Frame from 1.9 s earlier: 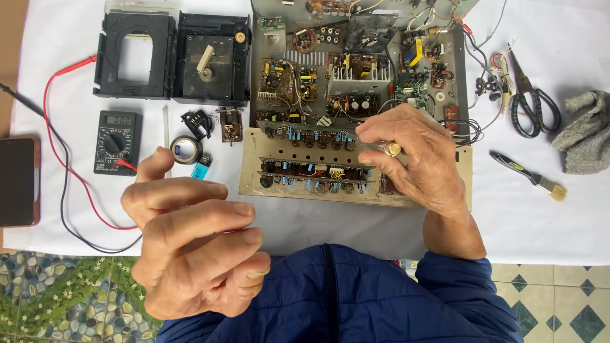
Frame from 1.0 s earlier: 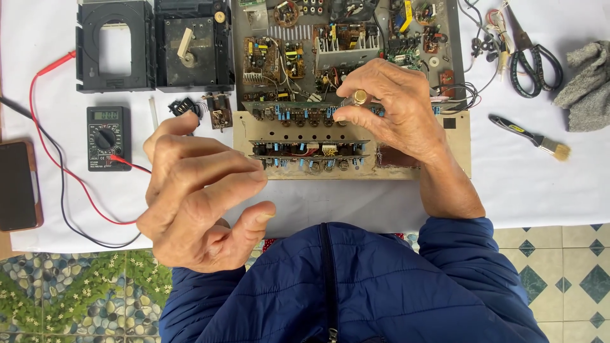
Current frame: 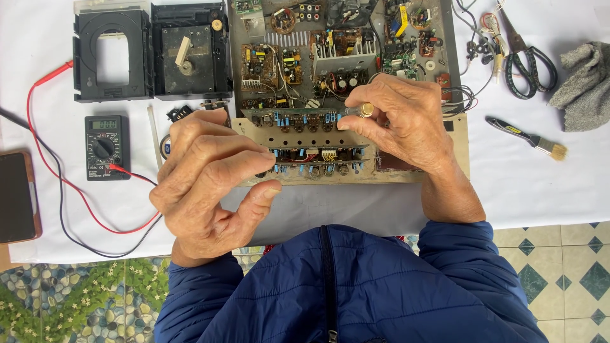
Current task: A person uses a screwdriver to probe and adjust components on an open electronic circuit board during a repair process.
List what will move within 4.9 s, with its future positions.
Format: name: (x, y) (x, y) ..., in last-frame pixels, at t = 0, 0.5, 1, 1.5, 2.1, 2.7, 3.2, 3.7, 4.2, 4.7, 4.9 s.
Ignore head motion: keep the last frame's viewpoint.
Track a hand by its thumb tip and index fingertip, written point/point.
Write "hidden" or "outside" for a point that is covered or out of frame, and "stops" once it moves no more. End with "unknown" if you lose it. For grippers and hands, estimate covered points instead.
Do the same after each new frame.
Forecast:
clear tester screwdriver with brass cap: (356, 111) (350, 113) (354, 109) (357, 103) (357, 104) (356, 108) (356, 109) (349, 115) (346, 113) (346, 114) (342, 115)
left hand: (271, 188)/(269, 160) (301, 134)/(307, 123) (275, 121)/(275, 108) (259, 114)/(261, 106) (258, 118)/(262, 106) stops
right hand: (334, 121)/(351, 106) (329, 124)/(345, 107) (338, 113)/(344, 101) (344, 109)/(344, 96) (340, 108)/(347, 97) (336, 105)/(344, 102) (338, 106)/(343, 103) (331, 110)/(337, 110) (329, 110)/(336, 108) (330, 109)/(338, 109) (326, 112)/(333, 111)

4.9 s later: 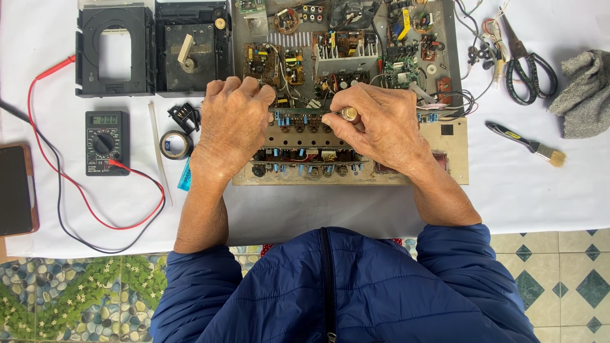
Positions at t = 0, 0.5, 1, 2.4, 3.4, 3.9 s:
right hand: (327, 110)/(335, 109) (325, 109)/(334, 103) (323, 110)/(332, 104) (323, 109)/(332, 104) (328, 106)/(335, 101) (333, 103)/(341, 99)

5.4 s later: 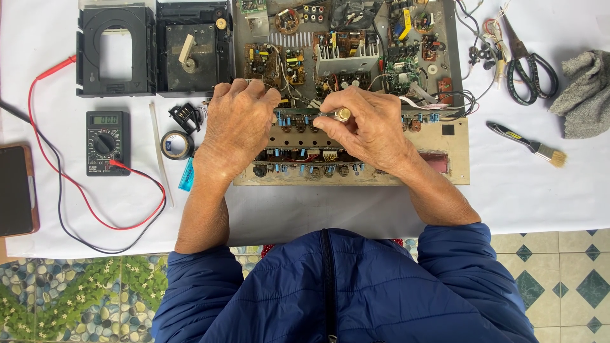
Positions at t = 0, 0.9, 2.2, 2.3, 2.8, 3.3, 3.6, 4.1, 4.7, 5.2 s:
left hand: (266, 118)/(272, 106) (265, 117)/(271, 105) (261, 115)/(265, 106) (261, 115)/(264, 107) (255, 110)/(257, 107) (256, 110)/(259, 107) (256, 114)/(256, 110) (259, 110)/(255, 98) (249, 115)/(251, 107) (242, 127)/(253, 109)
right hand: (319, 115)/(323, 106) (319, 114)/(324, 106) (315, 122)/(319, 111) (314, 122)/(316, 112) (319, 121)/(326, 110) (316, 121)/(322, 111) (316, 121)/(321, 111) (314, 122)/(318, 110) (312, 126)/(315, 116) (315, 117)/(319, 107)

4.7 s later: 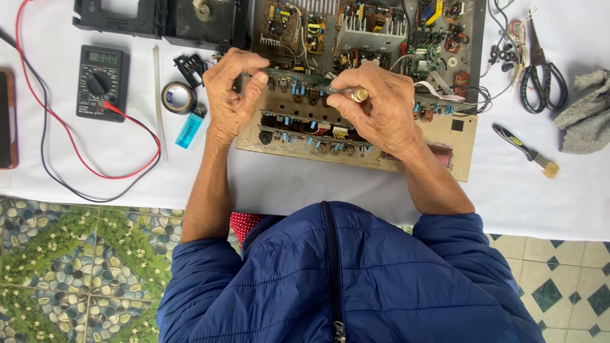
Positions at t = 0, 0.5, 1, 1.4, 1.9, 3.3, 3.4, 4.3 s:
left hand: (265, 72)/(267, 65) (257, 83)/(269, 67) (258, 81)/(270, 67) (259, 80)/(271, 65) (262, 72)/(272, 61) (264, 70)/(275, 62) stops
right hand: (330, 95)/(335, 85) (336, 86)/(341, 75) (332, 90)/(339, 79) (327, 89)/(336, 81) (320, 94)/(325, 83) stops

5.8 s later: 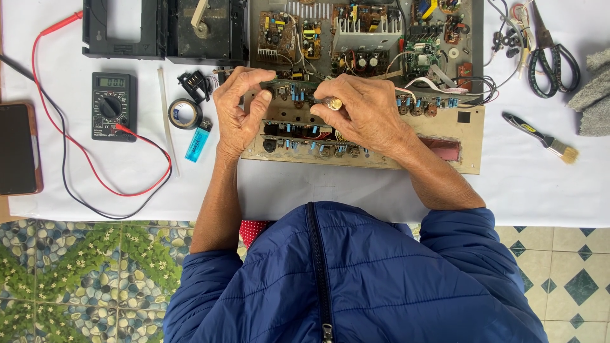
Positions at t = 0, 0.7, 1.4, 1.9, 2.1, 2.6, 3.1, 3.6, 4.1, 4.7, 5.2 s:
clear tester screwdriver with brass cap: (325, 102) (332, 100) (327, 101) (334, 99) (332, 101) (330, 100) (334, 101) (329, 100) (362, 92) (345, 97) (363, 119)
right hand: (315, 101)/(316, 93) (321, 98)/(322, 91) (319, 100)/(318, 92) (324, 98)/(324, 92) (323, 100)/(323, 94) (322, 98)/(322, 92) (325, 98)/(326, 93) (320, 97)/(321, 92) (345, 92)/(358, 88) (340, 99)/(335, 94) (357, 125)/(356, 113)

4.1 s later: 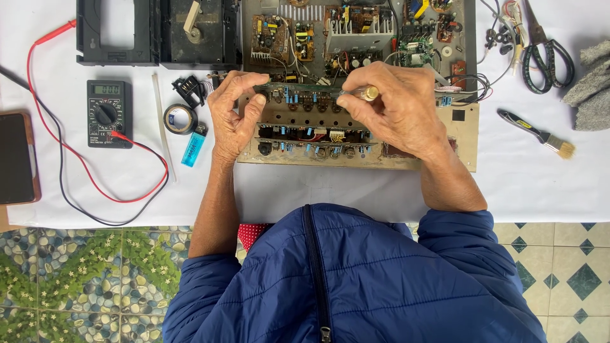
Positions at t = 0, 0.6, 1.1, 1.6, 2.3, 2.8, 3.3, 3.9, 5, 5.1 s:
clear tester screwdriver with brass cap: (355, 93) (338, 99) (357, 120) (349, 128) (328, 130) (340, 126) (377, 131) (413, 130) (317, 124) (316, 124)
right hand: (338, 94)/(350, 89) (332, 101)/(328, 96) (352, 126)/(350, 114) (344, 132)/(341, 121) (330, 140)/(326, 131) (335, 137)/(332, 121) (369, 137)/(371, 122) (408, 138)/(416, 126) (320, 141)/(314, 125) (319, 140)/(313, 125)

